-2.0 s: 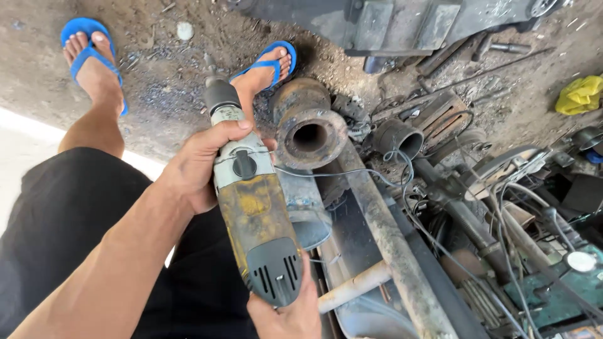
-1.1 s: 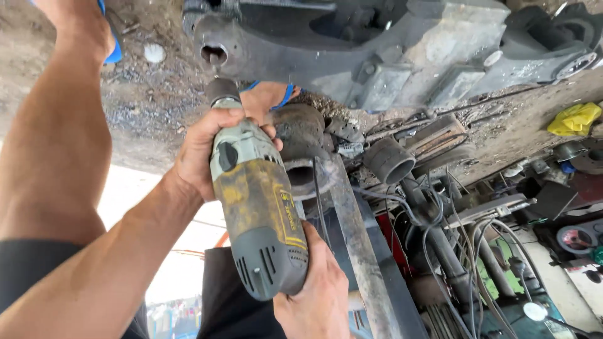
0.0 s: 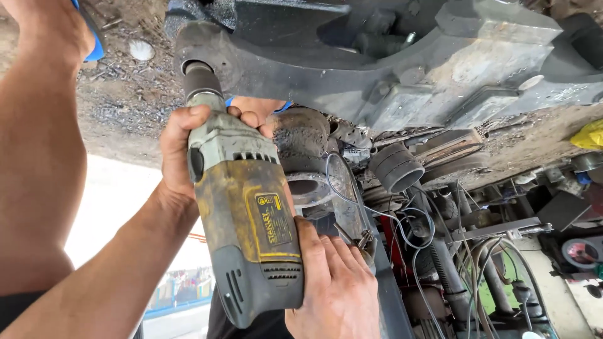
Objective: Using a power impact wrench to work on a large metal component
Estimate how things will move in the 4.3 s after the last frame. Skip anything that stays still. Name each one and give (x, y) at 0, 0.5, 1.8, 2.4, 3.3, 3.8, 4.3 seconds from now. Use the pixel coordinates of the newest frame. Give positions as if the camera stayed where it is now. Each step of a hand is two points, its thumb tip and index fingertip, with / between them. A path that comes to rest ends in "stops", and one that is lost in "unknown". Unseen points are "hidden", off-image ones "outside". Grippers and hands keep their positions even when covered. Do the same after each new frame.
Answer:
yellow and grey Stanley power drill: (239, 190) (242, 192) (249, 188) (251, 185) (243, 189) stops
left hand: (203, 115)/(240, 116) (208, 118)/(256, 126) (221, 114)/(264, 129) (218, 114)/(262, 127) (219, 113)/(263, 132) (218, 114)/(243, 122) (220, 111)/(247, 125)
right hand: (301, 289)/(307, 220) (298, 272)/(304, 219) (296, 264)/(307, 216) (303, 264)/(308, 212) (283, 269)/(301, 221) (275, 273)/(298, 217) (270, 271)/(297, 219)

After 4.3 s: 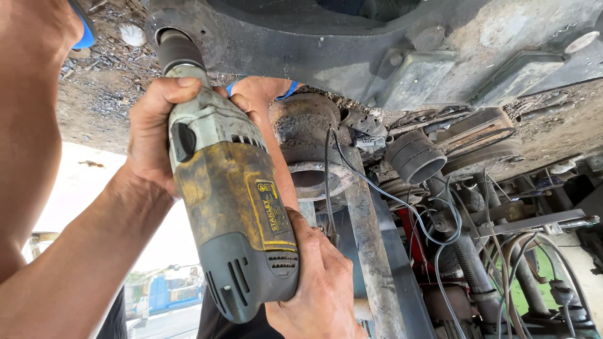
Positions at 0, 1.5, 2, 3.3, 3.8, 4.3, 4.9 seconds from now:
left hand: (192, 84)/(226, 101) (192, 83)/(222, 100) (194, 79)/(237, 111) (189, 80)/(220, 96) (194, 80)/(239, 105) (195, 79)/(232, 107) (181, 74)/(243, 103)
right hand: (260, 270)/(291, 210) (263, 261)/(285, 208) (256, 270)/(280, 207) (263, 261)/(284, 203) (258, 266)/(287, 205) (242, 281)/(280, 206) (269, 270)/(285, 209)

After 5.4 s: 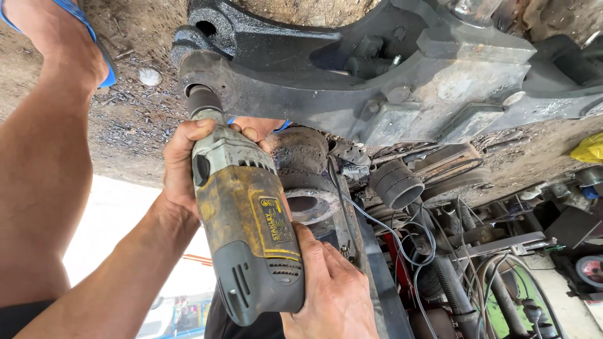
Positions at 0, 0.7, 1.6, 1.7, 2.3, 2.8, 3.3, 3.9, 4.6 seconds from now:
left hand: (209, 127)/(248, 138) (211, 128)/(255, 141) (217, 130)/(258, 144) (217, 130)/(256, 144) (220, 128)/(259, 148) (227, 127)/(257, 150) (219, 127)/(247, 146) (207, 125)/(251, 134) (215, 119)/(259, 136)
right hand: (271, 295)/(296, 221) (288, 277)/(298, 223) (277, 276)/(294, 229) (276, 275)/(292, 228) (263, 282)/(286, 226) (254, 294)/(286, 231) (250, 299)/(283, 232) (291, 280)/(297, 221) (286, 279)/(294, 220)

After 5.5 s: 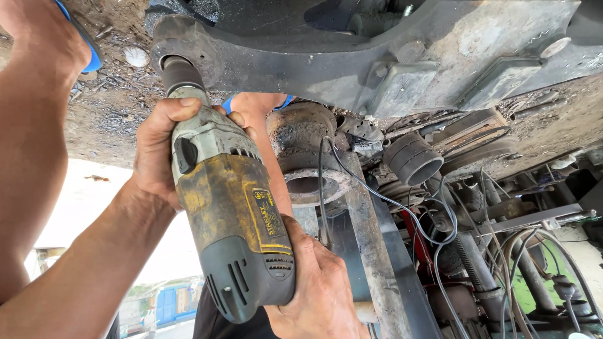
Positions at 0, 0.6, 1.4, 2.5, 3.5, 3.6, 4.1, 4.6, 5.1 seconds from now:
left hand: (194, 105)/(245, 125) (199, 107)/(240, 127) (203, 106)/(238, 132) (182, 96)/(220, 103) (189, 102)/(224, 109) (190, 103)/(224, 109) (197, 103)/(227, 112) (201, 106)/(234, 119) (203, 106)/(241, 122)
right hand: (262, 278)/(278, 214) (251, 281)/(276, 215) (242, 290)/(271, 222) (295, 273)/(299, 203) (284, 280)/(299, 206) (278, 295)/(299, 208) (283, 275)/(295, 212) (273, 279)/(287, 216) (265, 280)/(286, 215)

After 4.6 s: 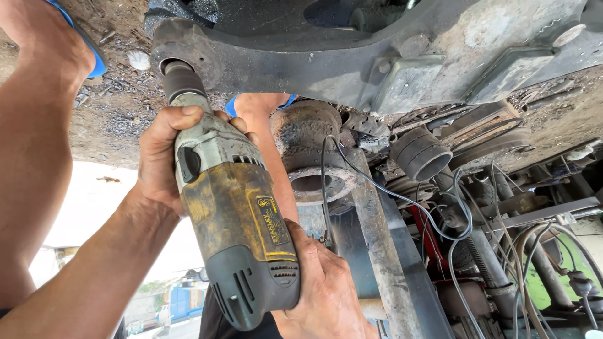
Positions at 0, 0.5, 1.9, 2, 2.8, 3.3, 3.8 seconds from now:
yellow and grey Stanley power drill: (229, 191) (228, 190) (222, 188) (222, 190) (217, 187) (223, 187) (229, 186)
right hand: (272, 281)/(285, 218) (264, 282)/(284, 217) (257, 289)/(284, 218) (255, 293)/(283, 219) (247, 292)/(269, 223) (274, 276)/(285, 220) (273, 268)/(280, 217)

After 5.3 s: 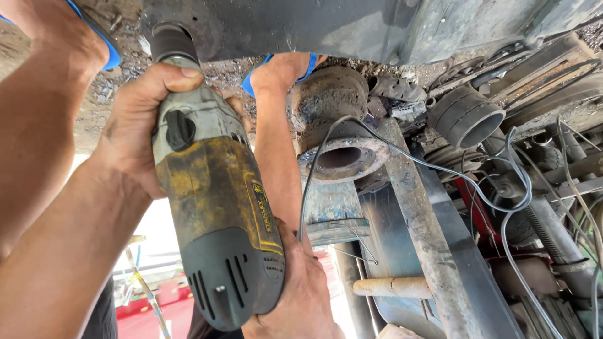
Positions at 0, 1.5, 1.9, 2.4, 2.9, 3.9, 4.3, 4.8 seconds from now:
yellow and grey Stanley power drill: (210, 171) (207, 169) (205, 170) (216, 167) (224, 158) (217, 165) (213, 166) (207, 163)
left hand: (192, 78)/(221, 102) (189, 75)/(219, 103) (181, 75)/(231, 108) (177, 74)/(231, 99) (172, 69)/(234, 87) (184, 73)/(235, 95) (185, 71)/(238, 101) (189, 67)/(220, 97)
right hand: (242, 288)/(268, 215) (243, 293)/(275, 214) (249, 293)/(278, 213) (260, 272)/(286, 198) (280, 262)/(289, 190) (262, 272)/(283, 199) (262, 284)/(283, 202) (240, 289)/(274, 212)

